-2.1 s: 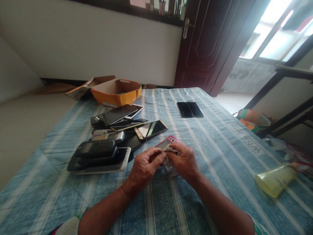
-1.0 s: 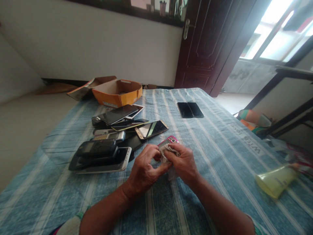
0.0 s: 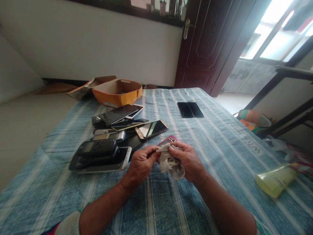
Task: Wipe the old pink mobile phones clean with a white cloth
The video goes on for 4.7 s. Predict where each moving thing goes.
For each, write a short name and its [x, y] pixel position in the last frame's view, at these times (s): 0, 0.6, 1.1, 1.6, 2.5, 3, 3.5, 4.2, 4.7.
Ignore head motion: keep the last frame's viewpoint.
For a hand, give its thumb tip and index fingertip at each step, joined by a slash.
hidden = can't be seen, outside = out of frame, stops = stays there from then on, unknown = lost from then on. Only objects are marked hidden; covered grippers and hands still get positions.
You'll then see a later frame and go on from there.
pink mobile phone: [166, 143] [166, 143] [165, 148] [163, 149] [167, 143] [168, 142] [164, 149] [161, 150] [158, 152]
white cloth: [170, 163] [168, 166] [169, 151] [170, 142] [161, 147] [161, 146] [172, 139] hidden hidden
left hand: [162, 152]/[164, 153] [163, 154]/[161, 160] [159, 153]/[161, 147] [161, 158]/[162, 148] [160, 158]/[161, 148] [161, 158]/[161, 148] [162, 158]/[162, 147] [162, 159]/[162, 147] [162, 158]/[162, 149]
right hand: [168, 148]/[165, 147] [164, 154]/[162, 152] [180, 143]/[174, 144] [173, 151]/[169, 152] [163, 153]/[162, 154] [164, 150]/[163, 152] [176, 144]/[172, 146] [170, 146]/[169, 148] [165, 150]/[164, 151]

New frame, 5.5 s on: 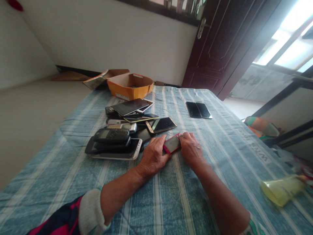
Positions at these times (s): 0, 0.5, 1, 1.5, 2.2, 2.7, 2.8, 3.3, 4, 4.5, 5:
white cloth: [179, 136] [178, 136] [178, 138] [180, 139] [183, 141] [180, 141] [181, 141] [177, 147] [178, 147] [176, 148] [172, 147]
right hand: [183, 142]/[179, 144] [181, 142]/[179, 143] [181, 144]/[178, 145] [180, 141]/[178, 143] [185, 149]/[182, 148] [183, 148]/[181, 148] [183, 148]/[181, 149] [177, 153]/[175, 156] [178, 152]/[177, 156] [177, 153]/[175, 157] [172, 152]/[172, 156]

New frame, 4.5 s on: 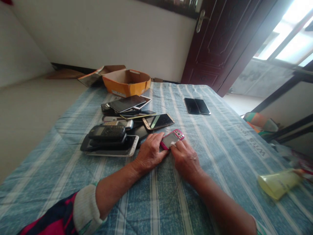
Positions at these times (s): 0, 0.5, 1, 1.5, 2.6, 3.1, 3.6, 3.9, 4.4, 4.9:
white cloth: [173, 144] [169, 143] [165, 142] [167, 140] [167, 140] [166, 139] [168, 140] [176, 132] [169, 135] [169, 134]
right hand: [174, 149]/[172, 153] [169, 149]/[169, 153] [166, 147]/[166, 150] [167, 147]/[167, 148] [167, 145]/[166, 147] [167, 147]/[167, 150] [168, 146]/[168, 149] [180, 135]/[178, 139] [170, 140]/[171, 142] [171, 139]/[171, 141]

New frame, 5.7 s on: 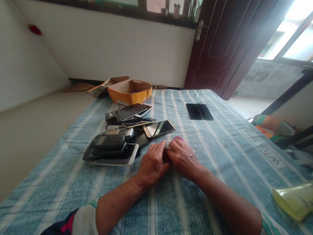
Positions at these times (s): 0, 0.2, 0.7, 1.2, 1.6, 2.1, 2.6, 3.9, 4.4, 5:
white cloth: [168, 146] [173, 140] [174, 138] [168, 147] [172, 153] [168, 150] [172, 156] [182, 148] [179, 151] [184, 147]
right hand: [167, 153]/[169, 155] [176, 146]/[175, 148] [178, 144]/[176, 145] [168, 156]/[169, 159] [173, 162]/[173, 165] [168, 159]/[167, 161] [172, 163]/[171, 167] [186, 155]/[180, 156] [183, 159]/[177, 160] [189, 151]/[181, 153]

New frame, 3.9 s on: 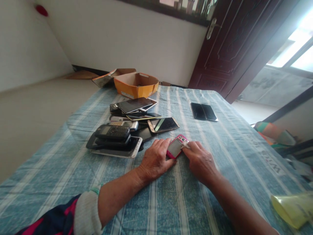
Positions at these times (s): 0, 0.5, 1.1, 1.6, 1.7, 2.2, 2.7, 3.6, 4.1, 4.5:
pink mobile phone: [176, 147] [176, 147] [177, 147] [177, 147] [176, 147] [176, 146] [175, 145] [175, 141] [177, 142] [183, 139]
white cloth: [185, 146] [182, 149] [187, 145] [184, 145] [183, 147] [180, 149] [180, 147] [173, 144] [191, 142] [192, 138]
left hand: [175, 158]/[173, 141] [175, 158]/[173, 141] [176, 157]/[174, 141] [176, 157]/[174, 142] [176, 157]/[173, 142] [174, 156]/[173, 141] [175, 154]/[171, 140] [172, 155]/[173, 143] [174, 150]/[172, 147] [179, 139]/[180, 145]
right hand: [188, 153]/[182, 154] [185, 156]/[179, 157] [192, 150]/[183, 151] [189, 152]/[180, 152] [187, 152]/[180, 153] [183, 156]/[178, 159] [182, 153]/[177, 156] [174, 151]/[171, 152] [195, 142]/[187, 134] [195, 138]/[190, 131]

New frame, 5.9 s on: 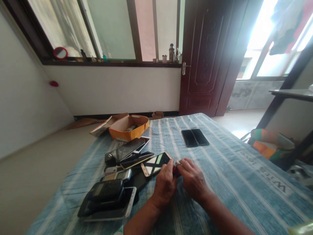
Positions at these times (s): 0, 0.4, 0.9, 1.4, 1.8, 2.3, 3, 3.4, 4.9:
pink mobile phone: [175, 171] [175, 170] [176, 167] [179, 166] [181, 168] [181, 169] [175, 170] [177, 170] [179, 170]
white cloth: [177, 164] [179, 163] [182, 159] [188, 161] [190, 167] [189, 165] [177, 162] [179, 160] [190, 163]
left hand: [171, 173]/[174, 160] [171, 173]/[173, 161] [169, 174]/[172, 160] [169, 177]/[174, 163] [170, 179]/[176, 166] [171, 181]/[178, 166] [171, 177]/[174, 166] [172, 178]/[176, 167] [173, 177]/[176, 167]
right hand: [181, 169]/[176, 169] [183, 168]/[176, 167] [185, 163]/[178, 161] [189, 161]/[183, 156] [191, 164]/[185, 158] [192, 164]/[185, 159] [183, 169]/[174, 165] [184, 168]/[175, 163] [192, 164]/[184, 158]

